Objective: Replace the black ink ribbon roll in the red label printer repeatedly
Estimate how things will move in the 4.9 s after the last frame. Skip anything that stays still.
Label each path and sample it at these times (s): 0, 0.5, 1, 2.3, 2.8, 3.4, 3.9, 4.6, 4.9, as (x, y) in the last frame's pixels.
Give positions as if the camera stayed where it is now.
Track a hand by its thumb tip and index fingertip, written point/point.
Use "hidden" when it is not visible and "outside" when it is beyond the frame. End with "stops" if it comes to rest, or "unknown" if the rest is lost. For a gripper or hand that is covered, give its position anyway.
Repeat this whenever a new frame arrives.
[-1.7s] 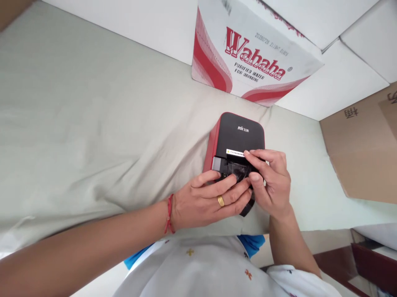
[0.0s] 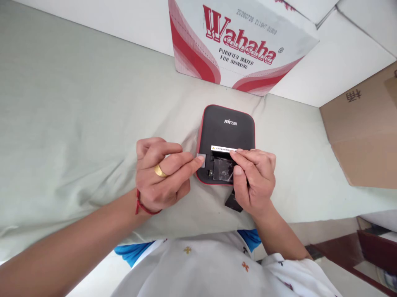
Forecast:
red label printer with black hinged lid: (227, 144) (227, 144) (227, 136) (227, 138) (228, 137) (227, 137) (227, 137) (221, 132) (222, 132)
black ink ribbon roll: (223, 170) (223, 170) (223, 170) (303, 164) (295, 173) stops
black ink ribbon roll: (233, 202) (233, 202) (233, 202) (233, 202) (233, 202) (257, 174) (282, 190) (220, 136) (218, 141)
right hand: (239, 168)/(225, 151) (239, 183)/(227, 170) (236, 174)/(233, 162) (375, 161)/(388, 145) (279, 189)/(270, 180) (258, 168)/(251, 159) (291, 186)/(279, 170) (225, 133)/(216, 126) (223, 132)/(215, 121)

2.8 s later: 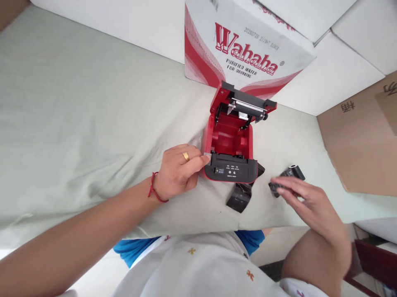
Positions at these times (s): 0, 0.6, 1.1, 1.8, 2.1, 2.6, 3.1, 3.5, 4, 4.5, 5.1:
black ink ribbon roll: (242, 194) (259, 173) (284, 178) (225, 137) (223, 142) stops
left hand: (199, 159)/(209, 167) (200, 158)/(209, 167) (200, 158)/(208, 167) (199, 159)/(207, 167) (198, 158)/(208, 166) (198, 161)/(212, 161) (213, 175)/(220, 181) (213, 173)/(220, 182) (211, 175)/(221, 180) (189, 151)/(220, 141) (196, 156)/(211, 159)
right hand: (278, 190)/(270, 181) (258, 170)/(252, 161) (290, 184)/(279, 169) (229, 136)/(221, 129) (227, 134)/(220, 124) (237, 185)/(230, 174) (274, 142)/(270, 120) (294, 110)/(266, 94) (253, 168)/(241, 150) (252, 171)/(240, 150) (247, 185)/(236, 168)

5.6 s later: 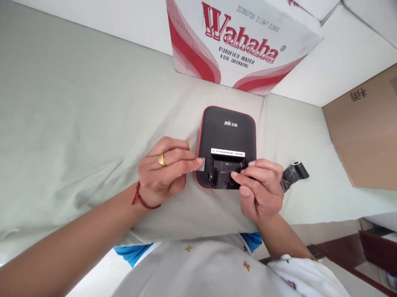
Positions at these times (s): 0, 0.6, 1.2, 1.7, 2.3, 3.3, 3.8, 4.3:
red label printer with black hinged lid: (228, 147) (228, 143) (218, 138) (222, 136) (228, 139) (226, 135) stops
black ink ribbon roll: (297, 172) (297, 172) (297, 172) (297, 172) (295, 172) (240, 152) (230, 134) (225, 145)
black ink ribbon roll: (226, 174) (226, 174) (225, 143) (248, 148) (243, 205) stops
right hand: (246, 187)/(228, 174) (247, 183)/(231, 180) (232, 144)/(230, 140) (258, 158)/(257, 145) (302, 166)/(299, 160) (243, 156)/(234, 144) (233, 134)/(229, 122) (227, 132)/(219, 124)

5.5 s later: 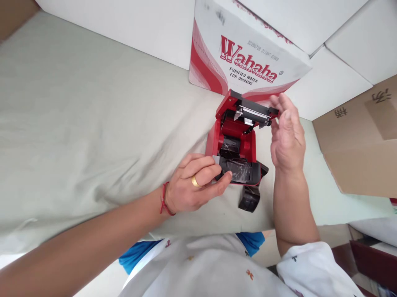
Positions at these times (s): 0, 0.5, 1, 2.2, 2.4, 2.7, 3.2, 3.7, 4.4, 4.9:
red label printer with black hinged lid: (236, 139) (236, 149) (236, 149) (236, 148) (236, 146) (236, 140) stops
black ink ribbon roll: (230, 147) (230, 147) (230, 147) (230, 147) (230, 147) (230, 147) (233, 143) (290, 175) (275, 196) (275, 196)
black ink ribbon roll: (251, 194) (251, 194) (251, 194) (251, 194) (251, 194) (251, 194) (251, 194) (251, 194) (266, 165) (249, 149)
left hand: (219, 178)/(229, 177) (215, 176)/(231, 175) (201, 159)/(231, 142) (208, 155)/(214, 164) (208, 156)/(216, 165) (198, 150)/(207, 145) (199, 152)/(184, 154) (199, 152)/(186, 154) (200, 152)/(187, 156) (201, 158)/(216, 153)
right hand: (282, 118)/(278, 92) (263, 164)/(250, 158) (262, 164)/(249, 158) (260, 186)/(242, 177) (266, 187)/(247, 180) (260, 152)/(252, 151) (237, 148)/(235, 143) (289, 175)/(286, 171) (270, 164)/(263, 155) (250, 154)/(243, 143)

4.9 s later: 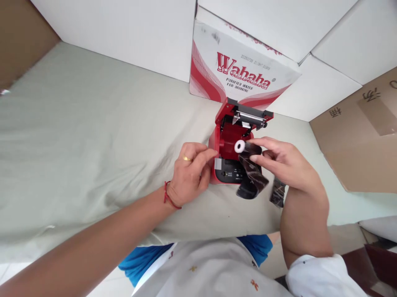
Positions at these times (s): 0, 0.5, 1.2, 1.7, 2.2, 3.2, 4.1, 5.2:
red label printer with black hinged lid: (237, 142) (237, 142) (236, 149) (238, 149) (237, 152) (236, 153) (237, 144) (237, 144)
black ink ribbon roll: (247, 149) (231, 140) (237, 167) (234, 168) (234, 168) (234, 168) (230, 149) (258, 197)
left hand: (204, 161)/(217, 155) (224, 187)/(239, 183) (225, 188)/(238, 184) (214, 180)/(236, 176) (206, 161)/(227, 153) (215, 161)/(220, 168) (199, 162)/(208, 157) (200, 161)/(207, 155)
right hand: (250, 155)/(243, 146) (238, 142)/(232, 132) (261, 136)/(247, 126) (249, 169)/(240, 153) (243, 169)/(239, 158) (247, 178)/(239, 175) (239, 148)/(235, 149) (273, 174)/(270, 168)

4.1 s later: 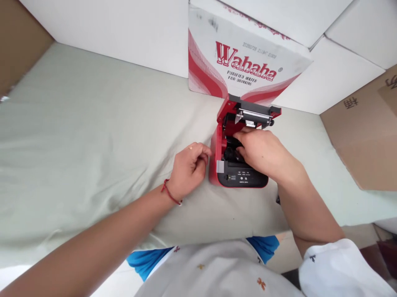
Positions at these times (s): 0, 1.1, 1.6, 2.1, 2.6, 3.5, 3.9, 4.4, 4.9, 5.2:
red label printer with black hinged lid: (241, 144) (241, 144) (241, 144) (241, 144) (241, 144) (240, 146) (239, 151) stops
black ink ribbon roll: (279, 199) (279, 199) (290, 172) (288, 180) (236, 144) (235, 152) (240, 172) stops
black ink ribbon roll: (233, 148) (258, 213) stops
left hand: (200, 163)/(210, 158) (202, 161)/(209, 155) (203, 161)/(209, 156) (200, 162)/(214, 154) (221, 188)/(239, 182) (232, 197)/(245, 192) (232, 194)/(247, 188) (206, 163)/(231, 148) (216, 159)/(233, 153) (220, 161)/(230, 155)
right hand: (243, 146)/(238, 148) (280, 174)/(276, 167) (292, 172)/(290, 165) (291, 187)/(282, 173) (243, 148)/(236, 139) (271, 124)/(259, 110) (252, 173)/(245, 153) (253, 175)/(250, 153) (254, 176)/(251, 154) (256, 177)/(249, 159)

